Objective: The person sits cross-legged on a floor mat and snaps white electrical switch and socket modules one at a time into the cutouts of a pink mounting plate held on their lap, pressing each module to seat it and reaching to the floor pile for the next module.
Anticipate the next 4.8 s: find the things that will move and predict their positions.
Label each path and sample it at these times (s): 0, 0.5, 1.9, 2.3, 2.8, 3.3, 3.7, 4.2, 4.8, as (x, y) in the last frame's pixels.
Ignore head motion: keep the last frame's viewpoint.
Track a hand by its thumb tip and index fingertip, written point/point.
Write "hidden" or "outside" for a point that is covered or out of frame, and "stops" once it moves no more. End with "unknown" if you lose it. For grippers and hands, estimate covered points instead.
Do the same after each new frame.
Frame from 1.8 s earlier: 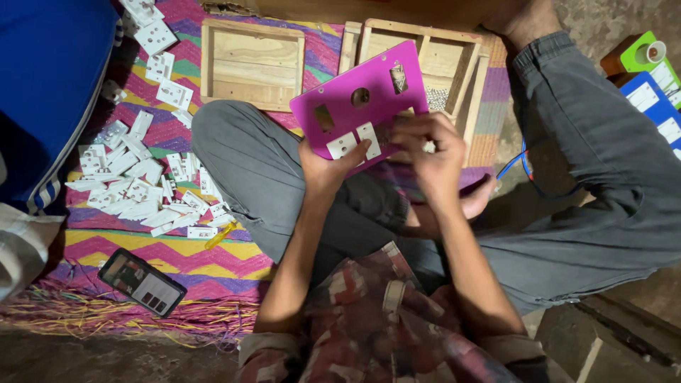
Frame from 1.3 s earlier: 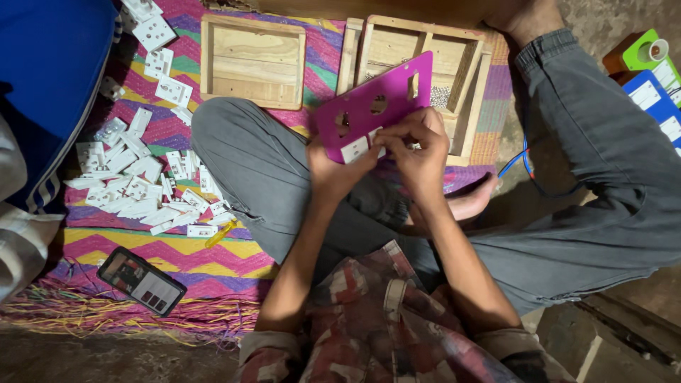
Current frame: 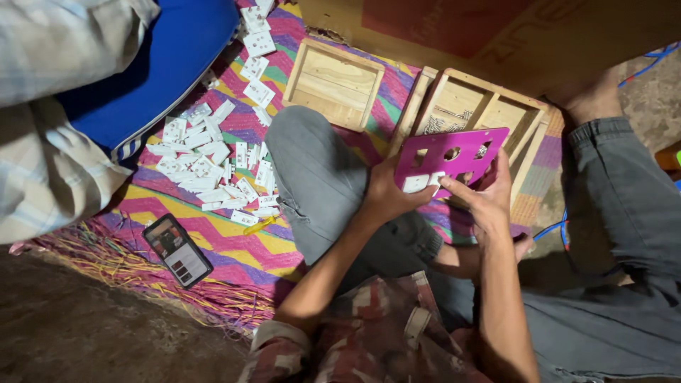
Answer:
pink mounting plate: (449, 161) (449, 158) (473, 171) (412, 114) (415, 118) (427, 124) (425, 125) (425, 124) (434, 112)
left hand: (437, 184)/(430, 152) (436, 181)/(427, 150) (452, 222)/(460, 179) (397, 159)/(398, 127) (371, 141)/(408, 135) (379, 143)/(417, 139) (381, 141)/(416, 138) (381, 140)/(418, 137) (411, 163)/(394, 120)
right hand: (440, 182)/(475, 142) (437, 173)/(481, 136) (517, 187)/(499, 186) (485, 147)/(490, 133) (476, 155)/(478, 148) (473, 152)/(472, 146) (471, 143)/(474, 144) (487, 139)/(490, 138) (459, 134)/(466, 124)

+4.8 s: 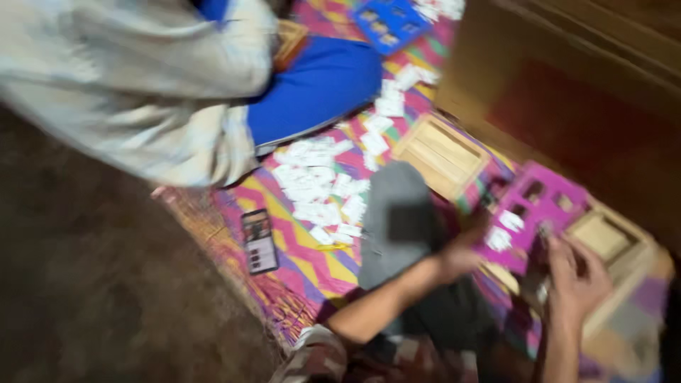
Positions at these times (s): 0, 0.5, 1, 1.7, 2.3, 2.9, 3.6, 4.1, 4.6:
pink mounting plate: (531, 216) (523, 204) (522, 204) (523, 203) (523, 204) (524, 204) (528, 212) (517, 203) (517, 202)
left hand: (492, 255)/(488, 210) (490, 204)/(510, 208) (488, 201)/(511, 207) (487, 203)/(510, 209) (487, 204)/(509, 210) (489, 204)/(511, 208) (496, 206)/(518, 211) (481, 196)/(510, 210) (480, 198)/(508, 211)
right hand: (554, 245)/(564, 238) (521, 221)/(524, 212) (516, 220)/(520, 214) (516, 221)/(522, 217) (516, 220)/(523, 217) (516, 221)/(523, 218) (522, 222)/(529, 229) (505, 227)/(515, 216) (505, 230)/(521, 212)

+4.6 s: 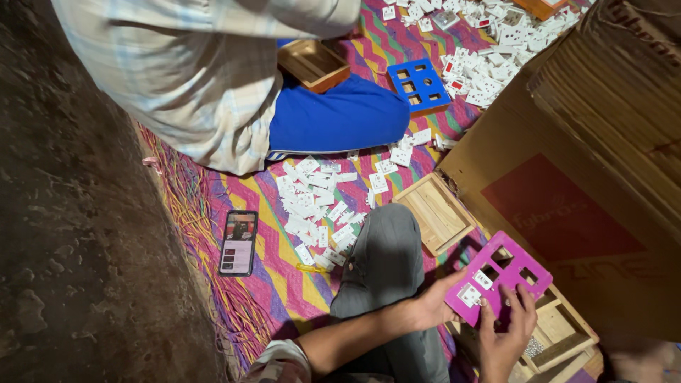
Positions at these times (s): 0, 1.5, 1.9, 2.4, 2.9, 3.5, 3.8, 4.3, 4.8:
pink mounting plate: (498, 280) (498, 282) (501, 294) (518, 314) (487, 320) (451, 311) (446, 307) (449, 310) (451, 310)
left hand: (465, 266)/(486, 286) (462, 269)/(484, 286) (476, 305)/(482, 297) (485, 371)/(499, 313) outside/(520, 351) (450, 366)/(478, 323) (445, 366)/(471, 321) (449, 365)/(469, 328) (453, 365)/(471, 327)
right hand: (483, 303)/(502, 290) (484, 302)/(495, 295) (487, 312)/(501, 311) (506, 347)/(518, 336) (505, 366)/(503, 349) (508, 320)/(511, 322) (504, 317)/(504, 317) (489, 324)/(502, 319) (511, 328)/(513, 326)

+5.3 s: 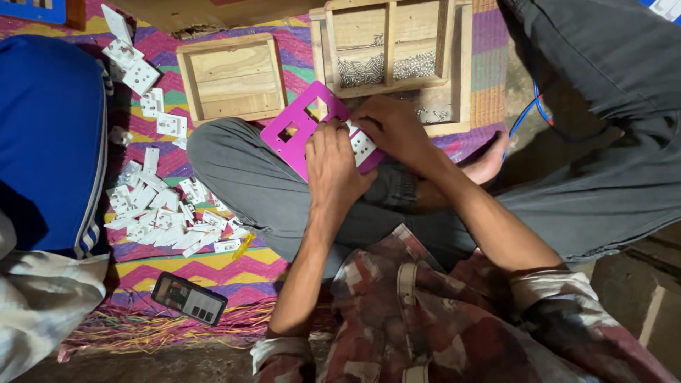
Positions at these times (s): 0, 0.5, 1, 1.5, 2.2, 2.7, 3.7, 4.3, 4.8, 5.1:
pink mounting plate: (321, 135) (320, 135) (320, 137) (325, 120) (360, 148) (366, 149) (370, 162) (370, 167) stops
left hand: (372, 168)/(348, 127) (371, 168)/(348, 120) (369, 169)/(352, 123) (374, 148)/(338, 110) (301, 128)/(326, 115) (308, 121)/(328, 112) (334, 118)/(372, 117) (334, 122)/(369, 123) stops
right hand: (357, 123)/(356, 117) (364, 138)/(351, 122) (367, 133)/(355, 117) (425, 69)/(419, 60) (407, 81)/(409, 75) (410, 63)/(413, 61) (391, 134)/(386, 121) (393, 138)/(385, 125) stops

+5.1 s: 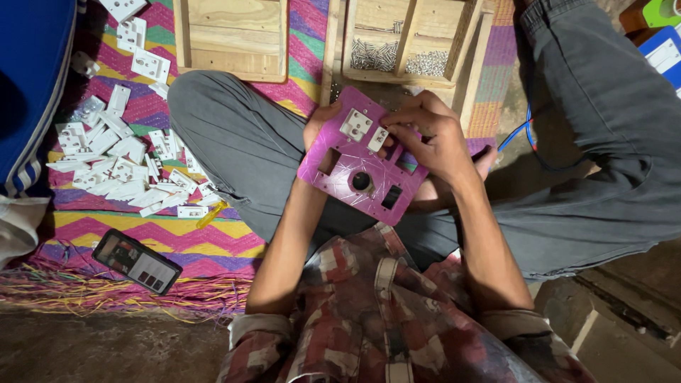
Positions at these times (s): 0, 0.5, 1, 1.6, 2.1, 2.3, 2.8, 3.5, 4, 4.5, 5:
pink mounting plate: (364, 157) (365, 157) (363, 158) (362, 159) (362, 158) (362, 158) (369, 148) (402, 104) (385, 88) (335, 101) (351, 95)
left hand: (336, 100)/(376, 114) (333, 102)/(370, 110) (332, 103)/(366, 108) (332, 103)/(366, 109) (331, 101)/(364, 108) (331, 100)/(363, 107) (322, 103)/(341, 98) (384, 130)/(381, 109) (389, 110)/(382, 94) (337, 109)/(326, 83) (352, 102)/(341, 78)
right hand: (392, 133)/(388, 118) (397, 131)/(394, 120) (393, 154)/(387, 125) (394, 147)/(405, 123) (394, 151)/(388, 126) (396, 148)/(393, 118) (441, 140)/(427, 122) (450, 112)/(448, 105) (199, 228)/(185, 215) (193, 197)/(188, 189) (181, 223)/(178, 206)

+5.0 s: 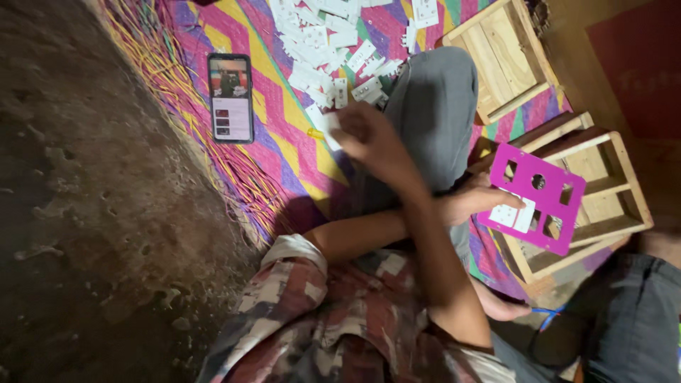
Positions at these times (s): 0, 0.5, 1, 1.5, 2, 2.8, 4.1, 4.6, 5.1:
pink mounting plate: (531, 199) (537, 206) (530, 211) (536, 232) (526, 225) (529, 186) (547, 211) (546, 213) (548, 217)
white switch module: (333, 130) (473, 206) (527, 249) (529, 260) (519, 251) (527, 204) (539, 239) (539, 240) (542, 246)
left hand: (530, 205)/(534, 182) (493, 198)/(519, 204) (511, 220)/(516, 203) (516, 241)/(525, 217) (511, 233)/(518, 210) (506, 188)/(510, 175) (521, 237)/(526, 204) (524, 238)/(526, 208) (524, 244)/(524, 221)
right hand: (334, 138)/(341, 123) (474, 215)/(486, 193) (520, 264)/(534, 249) (533, 260)/(545, 257) (550, 278)/(559, 273) (573, 228)/(582, 222) (544, 200)/(547, 192) (626, 258)/(631, 257) (557, 261)/(560, 259)

